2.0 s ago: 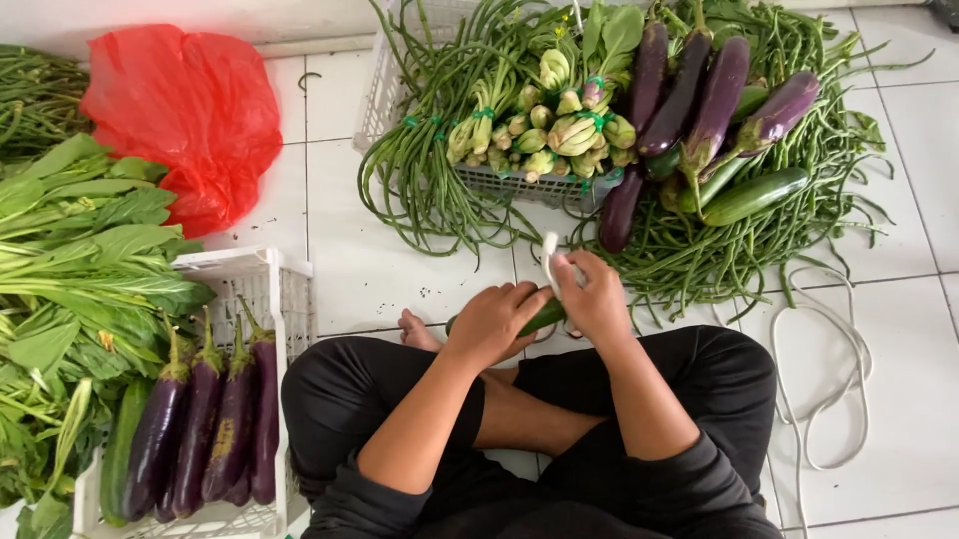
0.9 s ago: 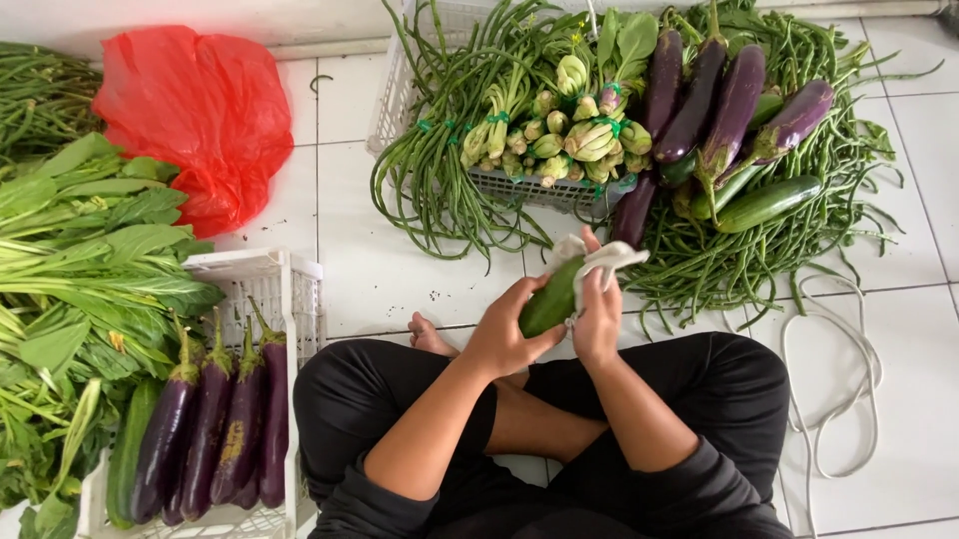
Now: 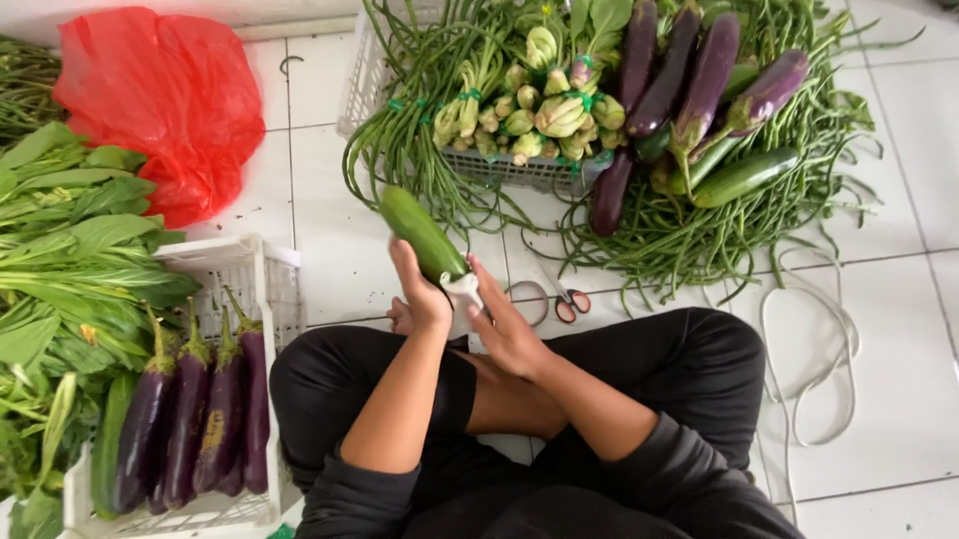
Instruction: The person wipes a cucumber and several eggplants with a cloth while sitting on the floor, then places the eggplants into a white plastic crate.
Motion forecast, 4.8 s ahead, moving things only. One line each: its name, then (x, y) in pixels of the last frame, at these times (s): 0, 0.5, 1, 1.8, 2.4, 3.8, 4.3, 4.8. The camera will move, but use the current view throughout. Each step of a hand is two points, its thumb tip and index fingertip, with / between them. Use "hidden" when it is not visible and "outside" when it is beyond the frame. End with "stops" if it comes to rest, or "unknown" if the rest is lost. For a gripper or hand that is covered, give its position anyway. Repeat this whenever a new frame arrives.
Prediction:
green cucumber: (424, 237) (482, 251) (493, 257) (567, 318) (550, 308) (546, 261) (555, 272) (550, 290)
white cloth: (465, 287) (553, 266) (535, 273) (506, 266) (566, 238) (596, 237) (596, 263) (587, 280)
left hand: (403, 238)/(397, 220) (494, 249)/(467, 230) (521, 270)/(492, 234) (527, 324)/(531, 304) (552, 315)/(539, 297) (541, 298)/(523, 256) (533, 302)/(529, 256) (551, 328)/(546, 292)
right hand: (471, 309)/(475, 258) (553, 257)/(551, 255) (521, 250)/(517, 259) (503, 268)/(509, 239) (596, 239)/(599, 218) (607, 239)/(619, 202) (610, 225)/(587, 225) (608, 229)/(602, 257)

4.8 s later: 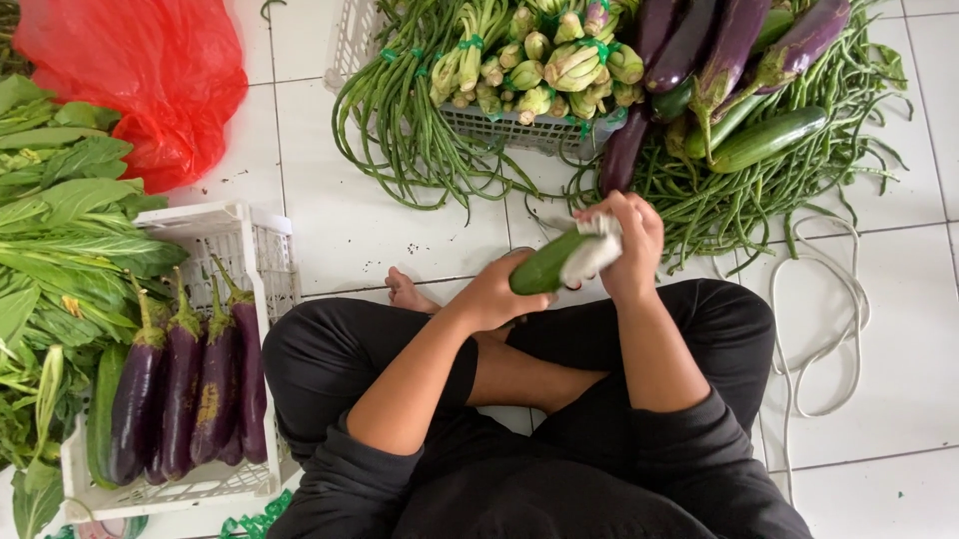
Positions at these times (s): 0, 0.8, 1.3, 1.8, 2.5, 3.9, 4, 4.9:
green cucumber: (554, 259) (508, 185) (551, 253) (524, 267) (536, 225) (532, 245) (541, 248) (549, 243)
white cloth: (593, 249) (490, 245) (591, 204) (549, 207) (544, 201) (563, 211) (568, 216) (604, 205)
left hand: (555, 299)/(550, 261) (452, 202)/(519, 197) (537, 259)/(549, 247) (525, 248)/(529, 240) (507, 240)/(525, 259) (541, 270)/(519, 226) (541, 281)/(528, 236) (556, 273)/(535, 237)
right hand: (618, 195)/(610, 224) (497, 265)/(493, 222) (616, 187)/(627, 155) (563, 211)/(597, 161) (541, 223)/(562, 172) (566, 206)/(577, 202) (584, 197)/(584, 217) (632, 185)/(637, 188)

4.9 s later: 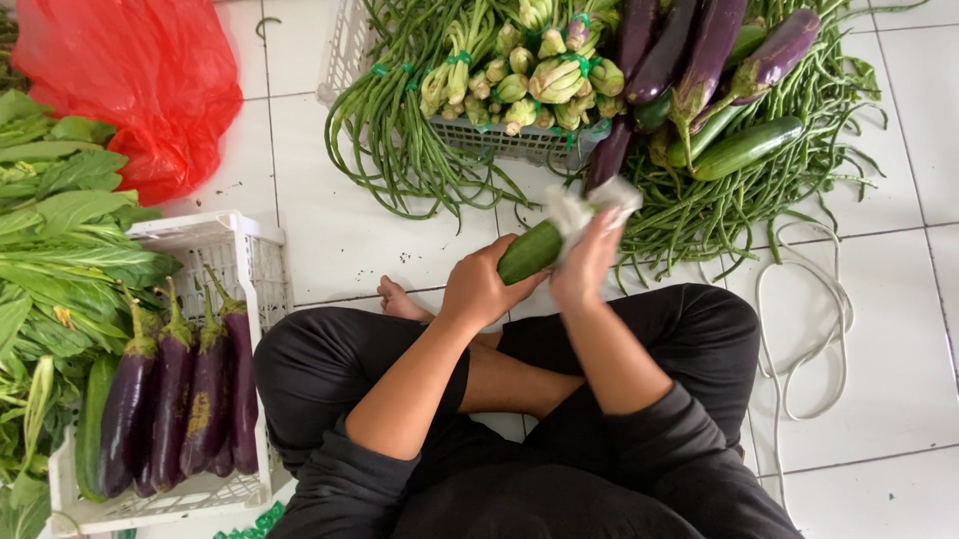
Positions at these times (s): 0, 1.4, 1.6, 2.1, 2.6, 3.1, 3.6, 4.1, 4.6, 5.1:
green cucumber: (536, 247) (548, 246) (541, 240) (555, 250) (468, 171) (400, 181) (503, 244) (499, 275) (362, 231) (221, 377)
white cloth: (589, 208) (582, 180) (573, 183) (590, 188) (472, 240) (463, 245) (456, 279) (449, 312) (442, 345) (445, 328)
left hand: (544, 276)/(523, 241) (541, 284)/(532, 253) (536, 274)/(521, 240) (543, 275)/(537, 251) (465, 211)/(476, 196) (411, 200)/(432, 174) (529, 273)/(492, 214) (502, 284)/(522, 238) (393, 265)/(378, 210) (256, 387)/(207, 362)
right hand: (614, 189)/(621, 192) (629, 183)/(572, 183) (597, 191)/(576, 186) (616, 196)/(587, 168) (465, 284)/(460, 245) (460, 285)/(452, 249) (498, 242)/(470, 233) (546, 258)/(552, 206) (464, 351)/(444, 315) (451, 317)/(428, 291)

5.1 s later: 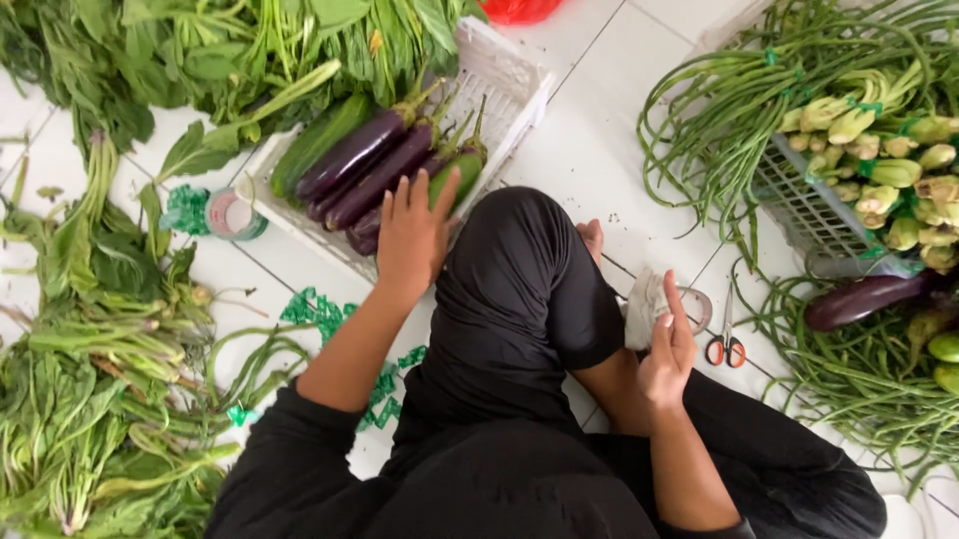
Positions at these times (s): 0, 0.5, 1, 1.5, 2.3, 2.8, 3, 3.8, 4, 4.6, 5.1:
white cloth: (647, 307) (648, 321) (894, 389) outside (756, 306) (824, 429) (906, 363) (786, 286) (889, 312) (813, 279) (754, 268)
long purple eggplant: outside outside outside outside outside (754, 355) (782, 306) (785, 233) (792, 294) (787, 251) (732, 186)
left hand: (454, 216)/(453, 168) (617, 209)/(608, 157) (718, 297)/(721, 290) (745, 321)/(734, 309) (765, 320)/(766, 293) (751, 324)/(783, 314) (774, 305)/(798, 271) (767, 252)/(785, 245) (788, 318)/(794, 293) (781, 271)/(777, 263) (728, 232)/(732, 203)
right hand: (663, 304)/(662, 268) (693, 312)/(672, 285) (937, 381)/(940, 369) outside outside (939, 406)/(825, 335) outside/(949, 347) (725, 304)/(789, 278) (842, 328)/(931, 335) (770, 294)/(842, 267) (702, 294)/(751, 262)

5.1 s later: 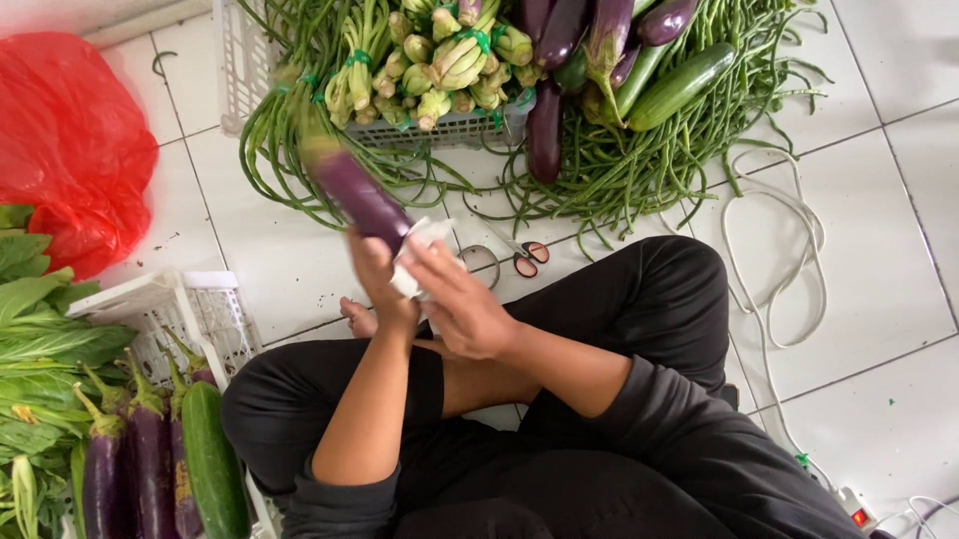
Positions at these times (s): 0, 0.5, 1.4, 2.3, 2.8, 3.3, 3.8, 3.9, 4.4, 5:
white cloth: (420, 255) (508, 205) (691, 119) (610, 147) (453, 241) (434, 250) (414, 283) (423, 279) (473, 250) (484, 248)
long purple eggplant: (364, 202) (486, 234) (679, 46) (553, 92) (388, 229) (410, 237) (354, 212) (349, 225) (399, 224) (434, 250)
left hand: (394, 237)/(378, 210) (482, 255)/(477, 222) (443, 253)/(454, 207) (470, 246)/(467, 211) (439, 251)/(381, 218) (416, 257)/(420, 223) (368, 236)/(350, 208) (349, 240)/(338, 204) (401, 224)/(375, 201) (479, 264)/(421, 227)
right hand: (421, 304)/(406, 261) (507, 212)/(492, 172) (644, 97)/(670, 72) (540, 193)/(566, 135) (441, 271)/(452, 206) (430, 286)/(425, 235) (413, 329)/(405, 265) (418, 309)/(421, 245) (480, 242)/(476, 218) (504, 210)/(466, 215)

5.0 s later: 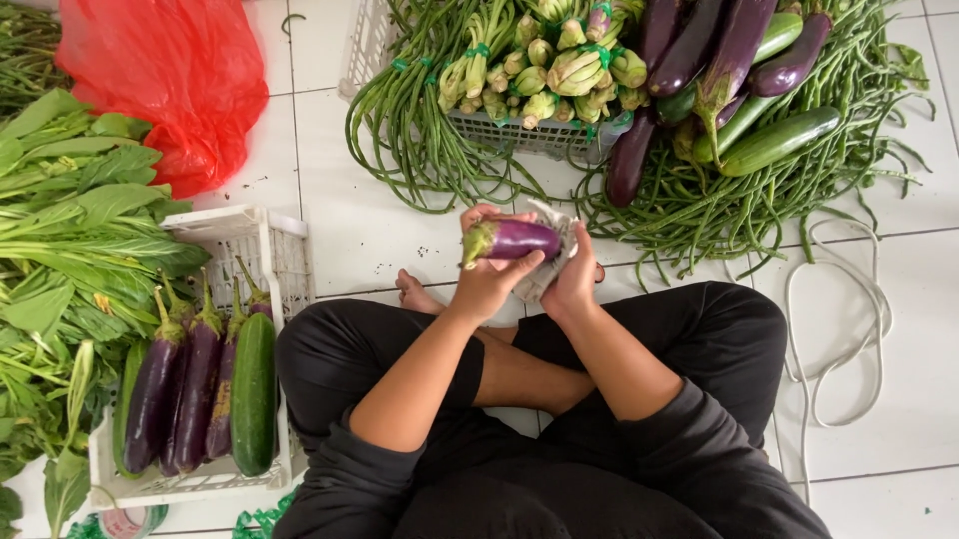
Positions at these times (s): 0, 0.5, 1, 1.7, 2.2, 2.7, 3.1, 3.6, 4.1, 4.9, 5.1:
white cloth: (550, 252) (537, 236) (522, 221) (478, 222) (540, 222) (468, 238) (548, 208) (559, 211) (522, 233) (550, 218) (556, 215)
long purple eggplant: (511, 240) (485, 213) (488, 198) (467, 187) (523, 237) (435, 193) (526, 215) (491, 228) (465, 216) (486, 240) (470, 232)
left hand: (551, 263)/(502, 216) (497, 215)/(475, 190) (507, 208)/(502, 187) (434, 217)/(473, 176) (514, 213)/(539, 225) (438, 189)/(452, 182) (538, 225)/(548, 203) (522, 231)/(512, 214) (469, 203)/(487, 201) (506, 225)/(501, 222) (474, 212)/(483, 210)
right hand: (580, 220)/(539, 218) (543, 227)/(522, 203) (511, 254)/(523, 220) (483, 289)/(464, 252) (545, 235)/(552, 181) (479, 279)/(476, 228) (537, 221)/(547, 172) (576, 215)/(561, 201) (524, 248)/(520, 219) (506, 259)/(498, 290) (552, 231)/(566, 205)

